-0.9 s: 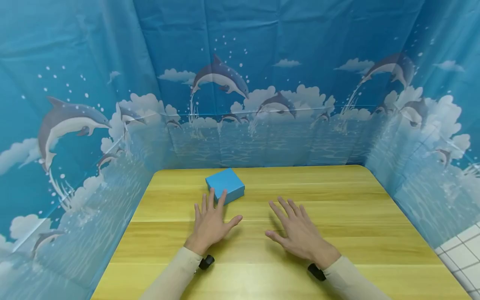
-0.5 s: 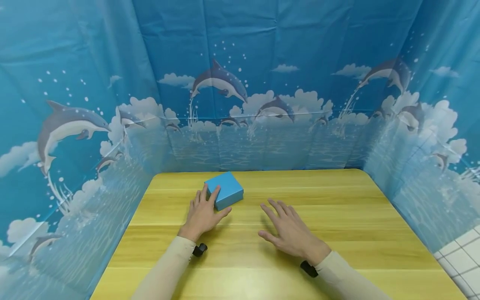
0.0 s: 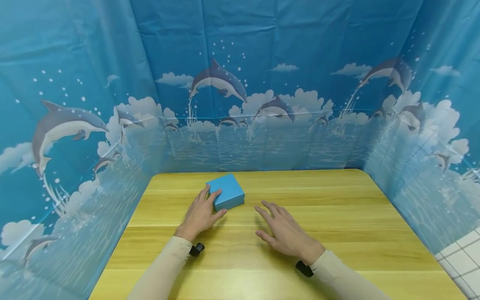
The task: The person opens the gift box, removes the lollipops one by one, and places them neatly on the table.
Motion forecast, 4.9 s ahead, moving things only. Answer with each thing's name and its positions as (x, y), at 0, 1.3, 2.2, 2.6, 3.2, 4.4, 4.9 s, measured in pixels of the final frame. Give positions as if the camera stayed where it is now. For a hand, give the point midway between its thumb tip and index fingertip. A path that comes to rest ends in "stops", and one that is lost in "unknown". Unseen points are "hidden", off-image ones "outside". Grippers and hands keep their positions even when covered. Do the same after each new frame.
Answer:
blue gift box lid: (226, 189) (240, 204) (249, 213) (253, 217) (258, 222) (261, 222) (263, 222)
blue gift box base: (227, 197) (241, 212) (249, 220) (253, 224) (258, 229) (262, 227) (262, 227)
left hand: (231, 200) (241, 213) (250, 222) (254, 226) (260, 231) (256, 225) (259, 224)
right hand: (262, 218) (259, 215) (268, 225) (272, 230) (278, 235) (279, 224) (282, 224)

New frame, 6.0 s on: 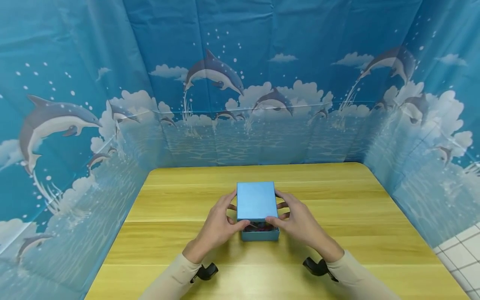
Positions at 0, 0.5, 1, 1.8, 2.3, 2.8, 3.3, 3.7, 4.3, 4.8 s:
blue gift box lid: (257, 201) (249, 193) (242, 189) (226, 185) (216, 189) (211, 196) (209, 203) (208, 206) stops
left hand: (251, 205) (244, 195) (237, 191) (221, 190) (211, 190) (209, 204) (206, 211) (205, 215) (206, 214) (217, 208)
right hand: (277, 203) (272, 193) (265, 189) (250, 186) (239, 192) (232, 204) (227, 211) (224, 217) (223, 215) (223, 211)

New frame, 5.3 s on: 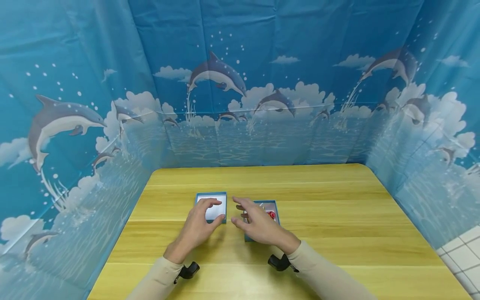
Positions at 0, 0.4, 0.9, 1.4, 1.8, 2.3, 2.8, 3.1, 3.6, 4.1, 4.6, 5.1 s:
yellow lollipop: (249, 217) (249, 217) (249, 217) (249, 217) (249, 217) (249, 217) (249, 220) (251, 220) (253, 218) (254, 214) (255, 208) (261, 200)
left hand: (229, 209) (242, 211) (255, 214) (261, 214) stops
right hand: (238, 207) (246, 205) (253, 204) (257, 211) (256, 213) (255, 217) (255, 223) (257, 224) (258, 223) (257, 217) (258, 210) (264, 202)

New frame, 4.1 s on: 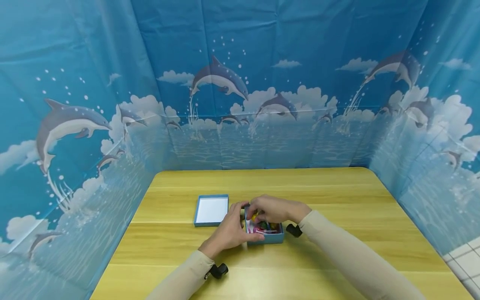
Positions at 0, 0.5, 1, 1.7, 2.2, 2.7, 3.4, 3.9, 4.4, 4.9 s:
yellow lollipop: (254, 217) (255, 212) (261, 204) (277, 198) (282, 202) (284, 204) stops
right hand: (258, 221) (259, 214) (265, 206) (280, 198) (288, 201) (288, 204) (289, 204) (288, 202) (277, 202) (264, 215)

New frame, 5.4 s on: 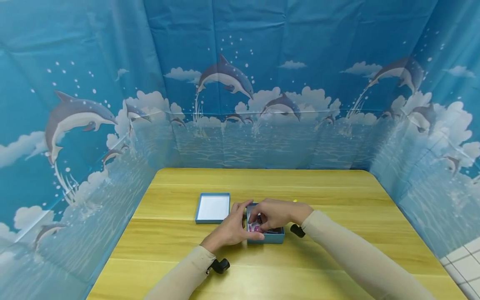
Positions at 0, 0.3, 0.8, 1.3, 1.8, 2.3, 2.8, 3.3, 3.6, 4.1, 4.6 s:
pink lollipop: (257, 229) (257, 229) (255, 228) (259, 227) (259, 221) (260, 217) (261, 215) (265, 213) (268, 211) (276, 207) (285, 204)
right hand: (261, 227) (262, 231) (264, 231) (266, 230) (266, 227) (265, 221) (265, 219) (269, 216) (272, 214) (280, 209) (289, 206)

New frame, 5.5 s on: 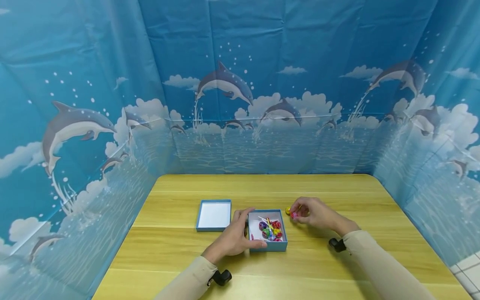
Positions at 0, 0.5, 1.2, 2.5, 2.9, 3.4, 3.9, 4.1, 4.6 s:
right hand: (299, 216) (298, 218) (296, 218) (297, 218) (298, 214) (290, 212) (278, 217) (273, 223) (267, 233)

